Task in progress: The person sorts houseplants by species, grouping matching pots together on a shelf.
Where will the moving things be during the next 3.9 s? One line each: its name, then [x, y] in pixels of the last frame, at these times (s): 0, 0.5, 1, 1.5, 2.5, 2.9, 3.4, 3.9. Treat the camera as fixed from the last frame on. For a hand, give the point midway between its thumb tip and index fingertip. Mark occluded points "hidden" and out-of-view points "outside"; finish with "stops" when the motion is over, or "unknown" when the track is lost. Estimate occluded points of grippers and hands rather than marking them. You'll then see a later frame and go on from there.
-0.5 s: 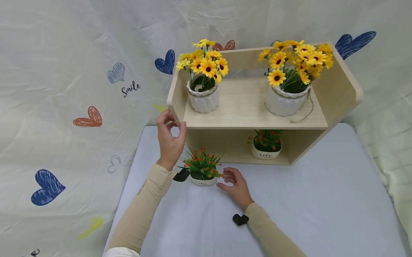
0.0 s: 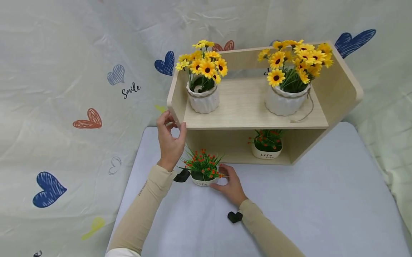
small white pot with orange flowers: [204, 172] [204, 171] [204, 172] [207, 178] [224, 169] [225, 159] [221, 152] [218, 149]
right hand: [220, 176] [215, 174] [216, 175] [219, 181] [237, 171] [238, 159] [236, 152] [233, 148]

